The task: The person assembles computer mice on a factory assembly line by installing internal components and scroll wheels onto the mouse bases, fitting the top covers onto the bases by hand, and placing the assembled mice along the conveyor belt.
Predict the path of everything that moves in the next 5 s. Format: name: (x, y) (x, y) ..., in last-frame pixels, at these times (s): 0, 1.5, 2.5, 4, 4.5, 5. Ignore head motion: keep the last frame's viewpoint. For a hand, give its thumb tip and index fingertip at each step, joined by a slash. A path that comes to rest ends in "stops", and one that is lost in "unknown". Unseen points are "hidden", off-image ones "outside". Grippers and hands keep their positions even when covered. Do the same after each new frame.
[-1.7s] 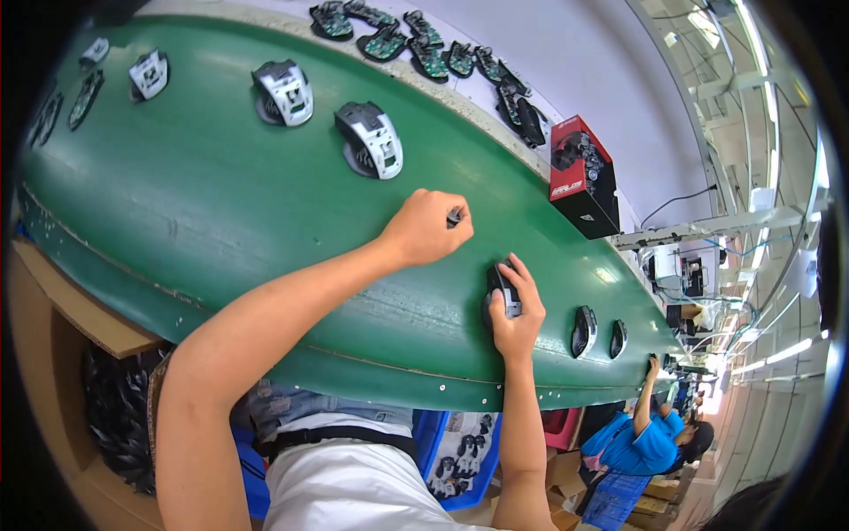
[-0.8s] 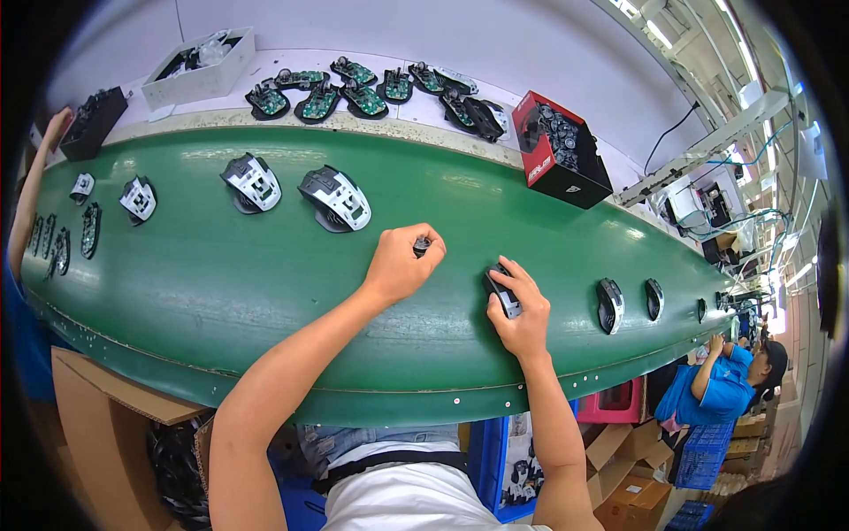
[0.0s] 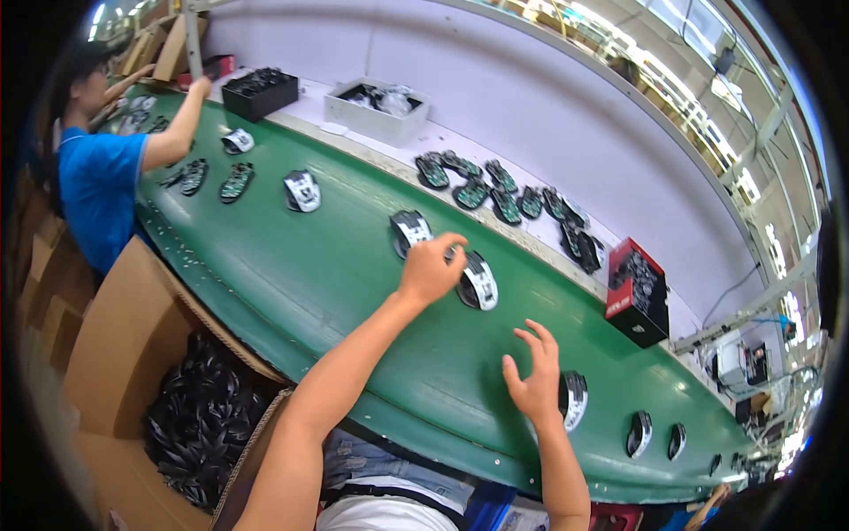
handful of black scroll wheels: (451, 254) (508, 387) (521, 378) stops
black and silver mouse top cover: (476, 281) (476, 281) (476, 281) (499, 280) (481, 257) (497, 271)
black and silver mouse top cover: (410, 232) (410, 232) (410, 232) (410, 232) (436, 243) (439, 257)
left hand: (459, 251)/(461, 245) (509, 371)/(529, 358) (501, 327)/(494, 326) (481, 312)/(497, 296) (462, 282)/(477, 263) (478, 297)/(487, 267)
right hand: (509, 363)/(520, 336) (492, 382)/(508, 363) (529, 358)/(517, 355) stops

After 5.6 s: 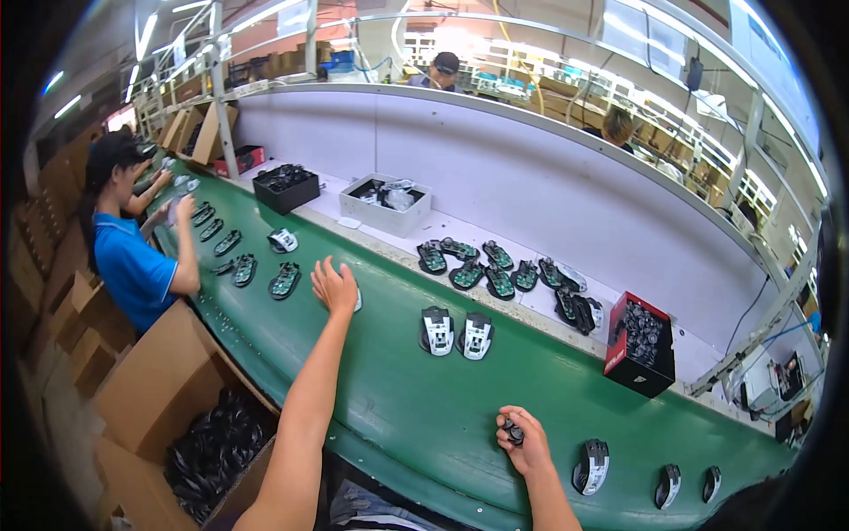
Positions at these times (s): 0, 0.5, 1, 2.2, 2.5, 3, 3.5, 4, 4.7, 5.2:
handful of black scroll wheels: (512, 430) (514, 435) (533, 425) (551, 420) (567, 416) (558, 422) (560, 421) (562, 421) (547, 414) (486, 379)
mouse base with green circuit board: (284, 280) (318, 294) (487, 432) (524, 430) stops
left hand: (345, 268)/(329, 256) (318, 306)/(307, 289) (462, 446)/(487, 419) (529, 423)/(521, 412) (527, 432)/(528, 402) (524, 448)/(531, 399) (524, 445)/(537, 403) (520, 446)/(534, 405) (518, 386)/(524, 402) (497, 352)/(501, 373)
right hand: (514, 413)/(504, 411) (512, 416)/(504, 414) (530, 411)/(524, 408) (530, 419)/(535, 409) (545, 415)/(552, 403) (539, 419)/(547, 406) (540, 420)/(548, 407) (542, 420)/(547, 403) (549, 405)/(546, 397) (519, 334)/(523, 323)

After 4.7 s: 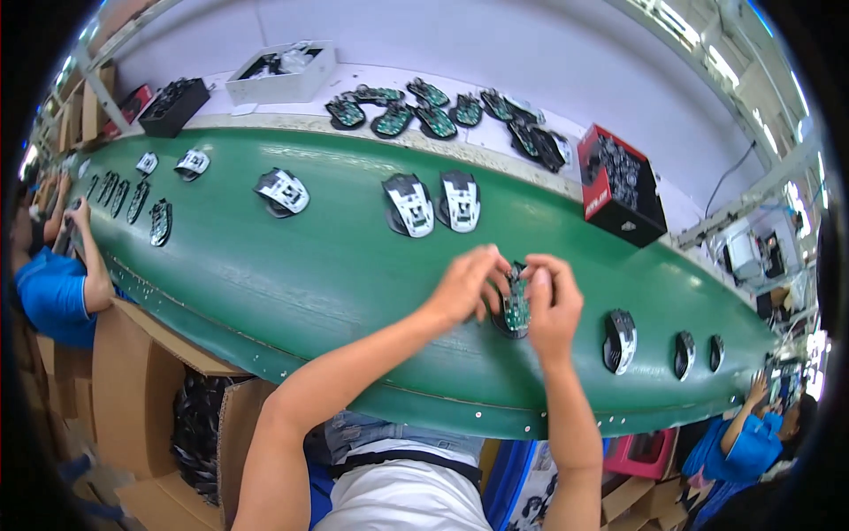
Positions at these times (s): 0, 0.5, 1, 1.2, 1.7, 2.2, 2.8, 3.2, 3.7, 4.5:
handful of black scroll wheels: (533, 281) (445, 246) (385, 201) (374, 198) (391, 204) (397, 202) (405, 205) (410, 203) (413, 211) hidden
black and silver mouse top cover: (459, 202) (459, 202) (482, 197) (551, 259) (524, 297) (516, 303) (527, 307) (541, 307) (539, 309) (551, 304)
mouse base with green circuit board: (513, 301) (513, 301) (513, 301) (513, 301) hidden hidden (518, 322) (529, 321) hidden hidden
left hand: (488, 248)/(499, 267) (450, 210)/(462, 235) (373, 171)/(386, 184) (368, 172)/(379, 182) (381, 175)/(396, 188) (389, 172)/(404, 186) (398, 177)/(413, 191) (399, 174)/(414, 190) (409, 180)/(423, 197) unknown
right hand: (534, 269)/(527, 258) (473, 182)/(475, 167) (486, 200)/(484, 181) (556, 259)/(557, 233) (520, 306)/(527, 276) (528, 299)/(532, 274) (544, 270)/(537, 259) (568, 274)/(546, 264) (541, 302)/(542, 276) (549, 303)/(563, 281)

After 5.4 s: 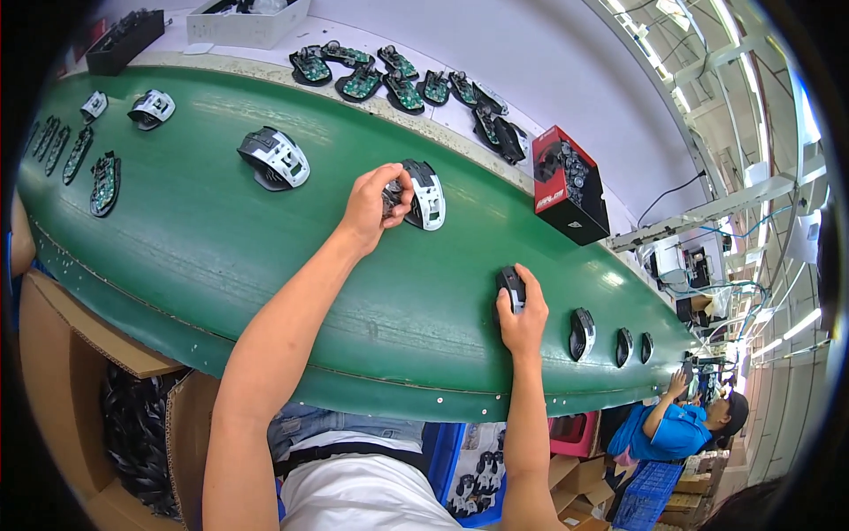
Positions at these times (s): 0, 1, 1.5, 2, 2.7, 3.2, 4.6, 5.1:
handful of black scroll wheels: (391, 198) (403, 208) (409, 203) (416, 198) hidden hidden hidden hidden
black and silver mouse top cover: (511, 291) (517, 294) (577, 326) stops
mouse base with green circuit board: (105, 183) (105, 183) (105, 183) (105, 183) (105, 183) (127, 193) (460, 302) (457, 302)
left hand: (397, 165)/(404, 186) (409, 175)/(414, 197) (432, 187)/(434, 214) (407, 153)/(418, 185) (284, 113)/(279, 114) (129, 192)/(111, 181) (435, 281)/(438, 274) (438, 302)/(435, 297)
right hand: (506, 291)/(521, 270) (511, 292)/(527, 274) (504, 269)/(514, 244) (401, 206)/(401, 180) (427, 273)/(418, 260) (419, 276)/(417, 270) (470, 277)/(473, 254) (470, 287)/(469, 255)

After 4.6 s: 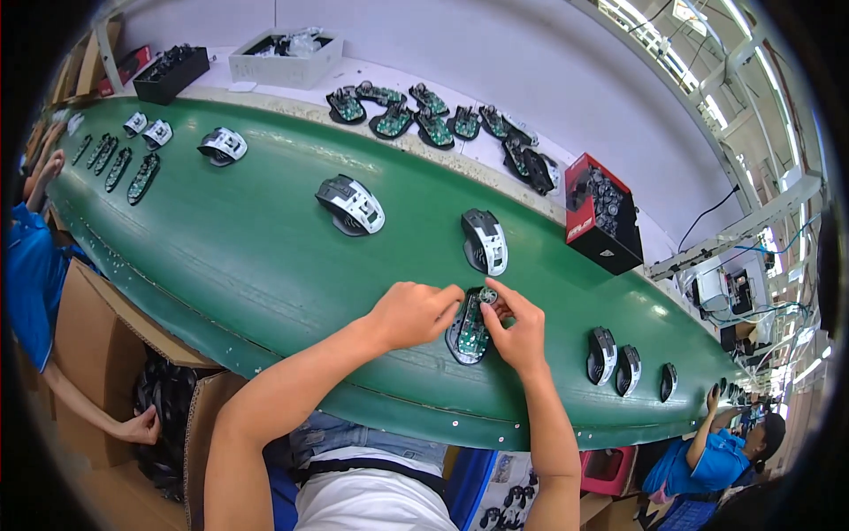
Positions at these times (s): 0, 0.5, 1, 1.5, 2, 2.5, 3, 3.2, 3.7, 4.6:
black and silver mouse top cover: (484, 242) (484, 242) (484, 242) (484, 242) (484, 242) (484, 242) (484, 242) (484, 242) (518, 250) (476, 332)
mouse base with green circuit board: (471, 327) (469, 327) (474, 326) (478, 331) (480, 330) (468, 325) (467, 325) (470, 331) (470, 331) (471, 346)
left hand: (452, 306)/(456, 299) (455, 327)/(452, 322) (454, 340)/(462, 328) (455, 345)/(468, 332) (451, 325)/(476, 305) (449, 322)/(466, 300) (448, 322)/(462, 306) (441, 320)/(443, 316) (432, 289)/(429, 289) (447, 302)/(441, 300)
right hand: (488, 303)/(492, 280) (489, 314)/(486, 281) (491, 315)/(491, 288) (496, 313)/(495, 281) (493, 320)/(500, 304) (482, 313)/(488, 293) (483, 306)/(486, 286) (512, 281)/(522, 257) (508, 255)/(522, 229) (503, 312)/(509, 284)

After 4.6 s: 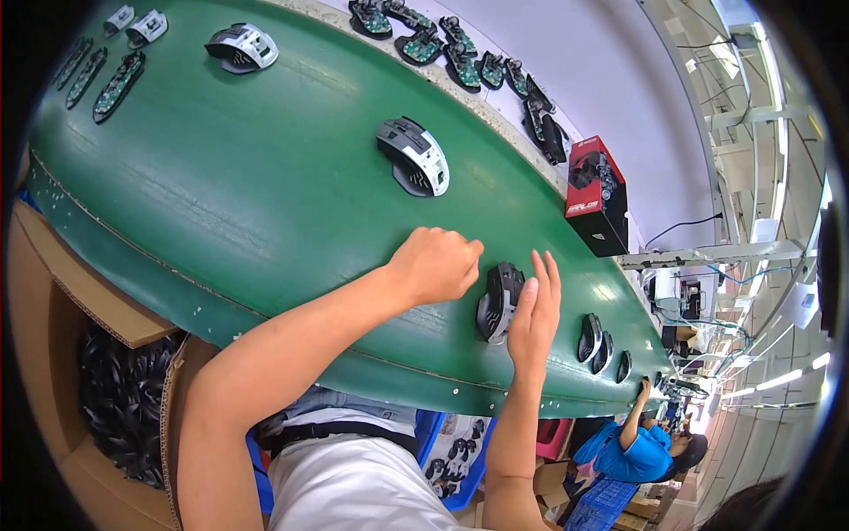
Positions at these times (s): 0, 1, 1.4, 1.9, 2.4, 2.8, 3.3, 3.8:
black and silver mouse top cover: (501, 301) (508, 301) (512, 298) (513, 303) (513, 304) (513, 304) (520, 299) (491, 292)
left hand: (468, 264)/(461, 261) (485, 276)/(480, 269) (479, 270)/(470, 271) (481, 275)/(471, 274) (475, 279)/(472, 277) (472, 282)/(470, 281) (471, 284)/(473, 283) (487, 310)/(477, 281)
right hand: (525, 283)/(531, 257) (516, 287)/(511, 263) (536, 272)/(526, 253) (507, 293)/(510, 270) (508, 296)/(511, 271) (509, 301)/(512, 273) (502, 308)/(537, 276) (476, 315)/(523, 275)

